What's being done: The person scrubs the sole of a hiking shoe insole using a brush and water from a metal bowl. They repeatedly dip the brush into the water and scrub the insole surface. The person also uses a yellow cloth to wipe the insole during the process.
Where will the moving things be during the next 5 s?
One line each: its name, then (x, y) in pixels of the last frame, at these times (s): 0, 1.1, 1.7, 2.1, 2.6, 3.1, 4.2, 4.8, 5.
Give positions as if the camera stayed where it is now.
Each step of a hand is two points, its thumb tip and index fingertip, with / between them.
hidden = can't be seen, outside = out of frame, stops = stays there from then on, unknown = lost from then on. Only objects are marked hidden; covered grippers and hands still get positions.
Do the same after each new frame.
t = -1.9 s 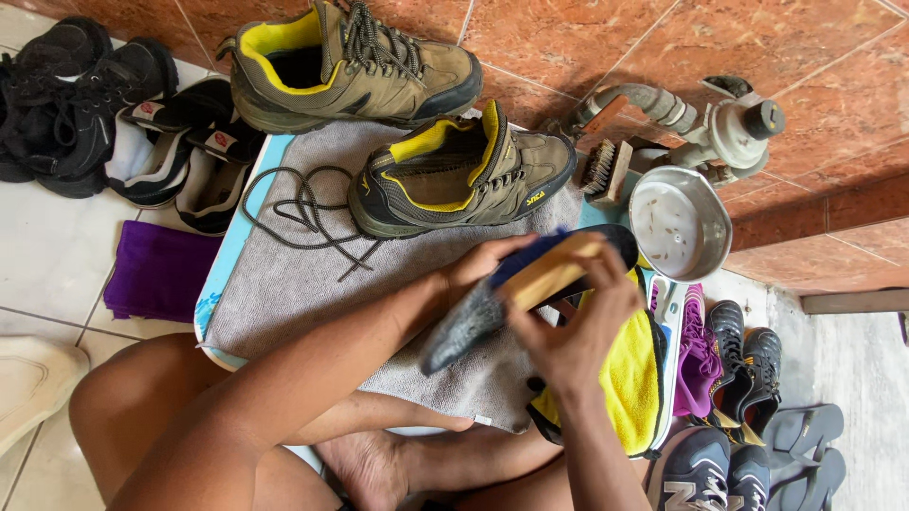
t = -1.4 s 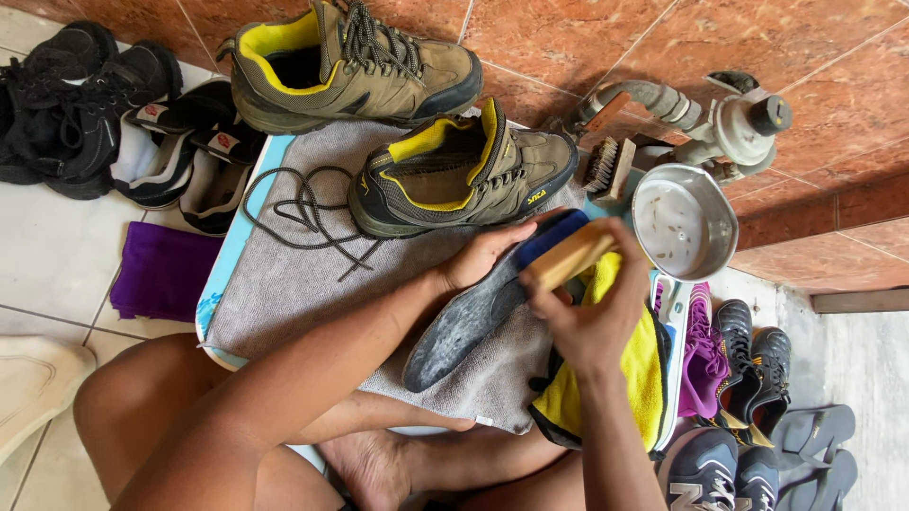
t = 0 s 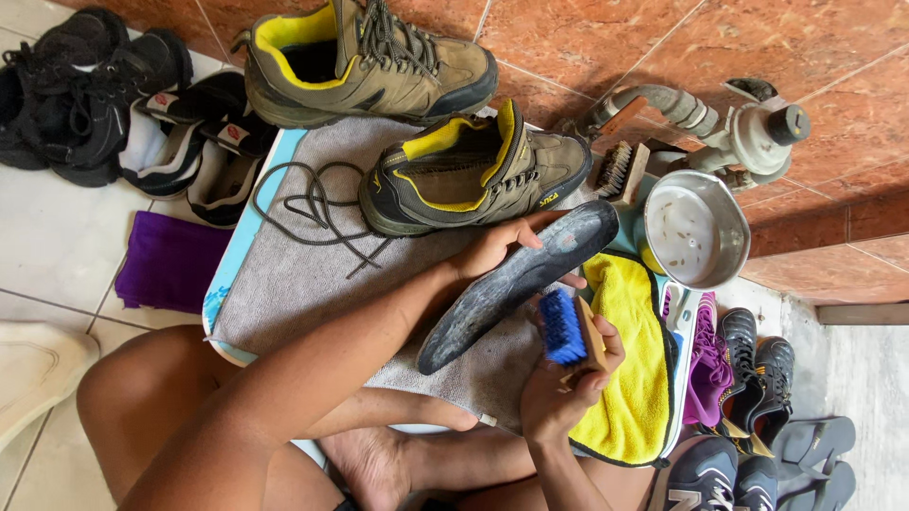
dark gray shoe insole: (516, 282) (511, 273) (484, 285) (502, 278) (500, 282) (502, 280) (493, 283) (491, 287) (505, 284)
wooden brush with blue bristles: (572, 332) (546, 367) (546, 262) (616, 241) (584, 259) (635, 262) (564, 246) (539, 262) (612, 240)
left hand: (541, 244)/(584, 219) (531, 231)/(577, 210) (519, 221)/(543, 208) (547, 230)/(570, 220) (525, 217)/(542, 212) (528, 211)/(547, 203) (557, 206)/(573, 221) (547, 221)/(565, 227) (546, 241)/(565, 243)
right hand: (604, 377)/(600, 326) (580, 410)/(573, 357) (501, 289)/(573, 245) (567, 243)/(666, 227) (541, 271)/(626, 243) (582, 271)/(685, 262) (518, 270)/(596, 235) (494, 295)/(567, 250) (556, 248)/(649, 233)

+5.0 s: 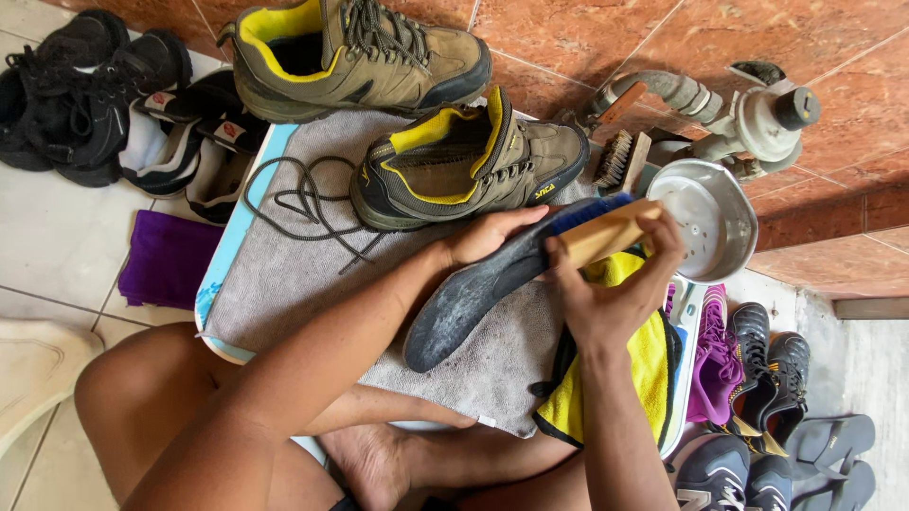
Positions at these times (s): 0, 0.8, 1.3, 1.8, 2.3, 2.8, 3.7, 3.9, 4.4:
dark gray shoe insole: (500, 278) (480, 280) (527, 256) (540, 228) (543, 240) (539, 246) (579, 236) (589, 240) (598, 228)
wooden brush with blue bristles: (604, 230) (507, 278) (615, 238) (508, 277) (555, 338) (544, 343) (504, 284) (531, 266) (557, 243)
left hand: (541, 234)/(562, 236) (540, 225)/(558, 231) (527, 223)/(573, 221) (495, 206)/(507, 209) (515, 223)/(568, 239) (517, 225)/(565, 230) (533, 225)/(552, 254) (534, 223)/(562, 253) (544, 217)/(566, 243)
right hand: (547, 240)/(642, 222) (471, 305)/(524, 272) (562, 240)/(640, 234) (473, 315)/(533, 262) (585, 391)/(588, 343) (564, 382)/(582, 339) (483, 334)/(526, 265) (498, 306)/(568, 246) (510, 273)/(599, 238)

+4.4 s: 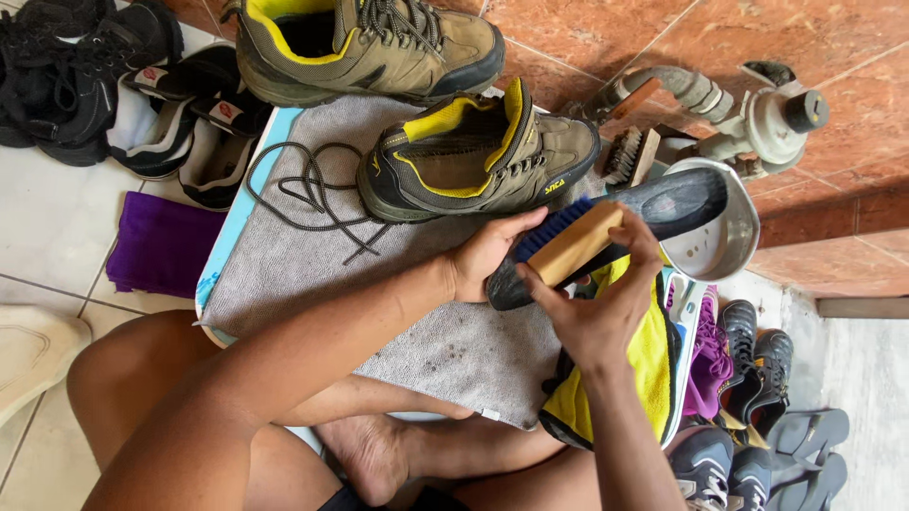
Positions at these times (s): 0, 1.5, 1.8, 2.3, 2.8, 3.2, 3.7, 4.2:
dark gray shoe insole: (611, 227) (592, 221) (594, 217) (562, 236) (521, 266) (518, 277) (533, 254) (520, 276)
wooden brush with blue bristles: (571, 241) (603, 244) (591, 245) (559, 265) (567, 284) (582, 251) (491, 303) (576, 301)
left hand: (556, 214)/(577, 240) (543, 229)/(564, 242) (544, 228)/(564, 242) (542, 214)/(567, 223) (540, 220)/(571, 228) (555, 221)/(577, 240) (536, 227)/(555, 247) (546, 212)/(574, 231)
right hand: (522, 270)/(615, 238) (549, 266)/(643, 236) (549, 266)/(636, 234) (512, 296)/(594, 253) (534, 326)/(618, 276) (535, 271)/(615, 243) (452, 339)/(513, 299) (561, 355)/(616, 285)

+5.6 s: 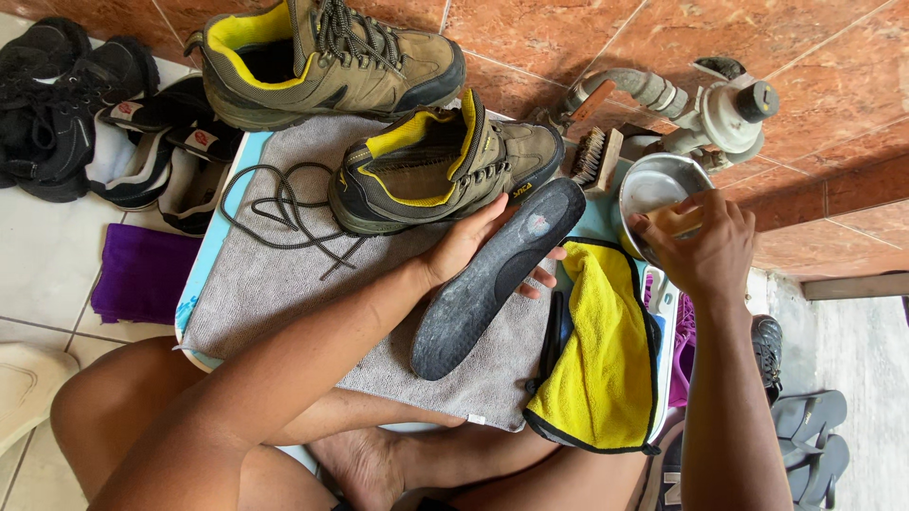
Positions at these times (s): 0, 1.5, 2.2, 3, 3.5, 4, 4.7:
wooden brush with blue bristles: (670, 223) (746, 212) (718, 219) (505, 269) (529, 251) (536, 246) (522, 249)
left hand: (504, 194)/(561, 230) (508, 194)/(561, 235) (512, 201)/(560, 235) (513, 213)/(543, 235) (524, 218)/(549, 232) (526, 213)/(548, 236) (536, 249)/(548, 213)
right hand: (631, 221)/(683, 216) (738, 214)/(782, 210) (728, 226)/(757, 215) (469, 293)/(536, 251) (503, 276)/(568, 233) (505, 279)/(578, 230) (564, 293)/(634, 244)

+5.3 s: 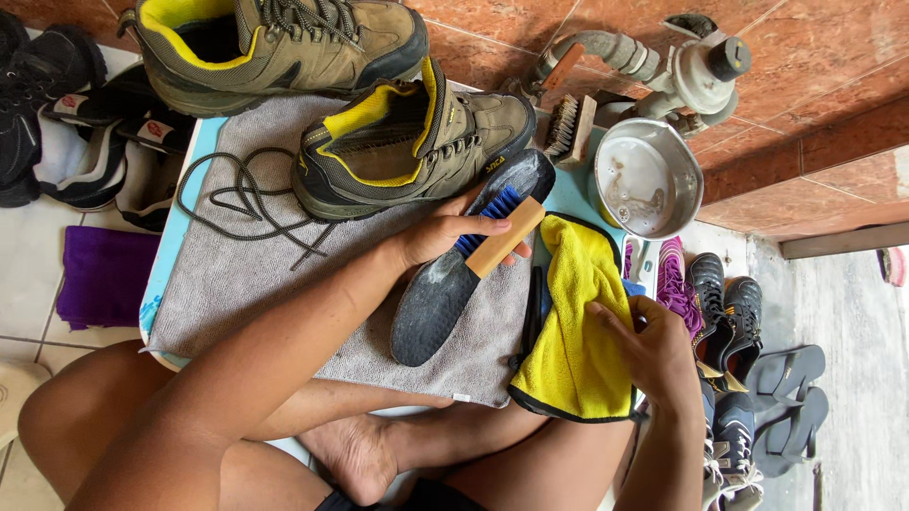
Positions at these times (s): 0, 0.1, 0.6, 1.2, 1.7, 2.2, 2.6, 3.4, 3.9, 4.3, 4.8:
wooden brush with blue bristles: (498, 231) (500, 232) (500, 233) (501, 236) (500, 236) (500, 236) (496, 229) (494, 224) (493, 224) (496, 225) (541, 212)
yellow cloth with black trim: (578, 324) (582, 323) (591, 328) (729, 361) (627, 324) (773, 367) (567, 305) (581, 329) (573, 325) (571, 318) (568, 327)
left hand: (512, 230)/(529, 198) (511, 231)/(526, 198) (510, 228)/(527, 209) (513, 235)/(528, 206) (509, 231)/(528, 209) (512, 230)/(529, 211) (501, 222)/(523, 200) (500, 216)/(522, 193) (507, 228)/(523, 184) (499, 218)/(522, 192) (497, 194)/(530, 205)
right hand: (591, 311)/(608, 323) (608, 313)/(611, 322) (627, 319)/(638, 286) (861, 390)/(828, 360) (675, 324)/(695, 245) (859, 372)/(801, 377) (581, 306)/(593, 227) (662, 356)/(683, 307) (534, 296)/(537, 252) (501, 280)/(549, 220) (497, 249)/(583, 176)

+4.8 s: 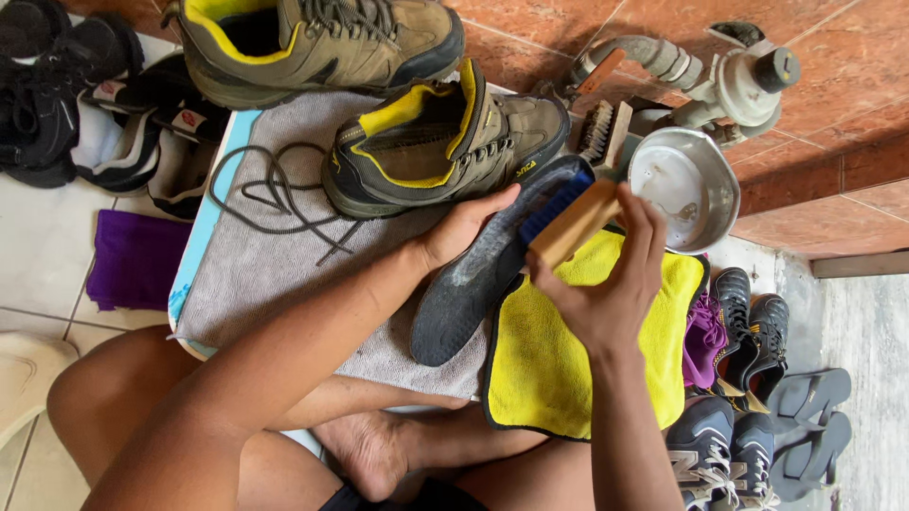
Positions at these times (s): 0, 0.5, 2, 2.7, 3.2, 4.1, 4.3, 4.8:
wooden brush with blue bristles: (568, 220) (540, 222) (558, 212) (580, 213) (579, 215) (512, 254) (560, 228) (585, 197)
left hand: (522, 200)/(555, 212) (524, 200)/(551, 199) (526, 198)/(552, 218) (525, 199)/(551, 198) (518, 207)/(539, 195) (513, 201)/(531, 188) stops
right hand: (521, 256)/(615, 186) (504, 255)/(560, 193) (525, 246)/(581, 201) (529, 253)/(592, 202) (530, 251)/(591, 197) (480, 287)/(519, 233) (521, 261)/(575, 214) (529, 229)/(598, 186)

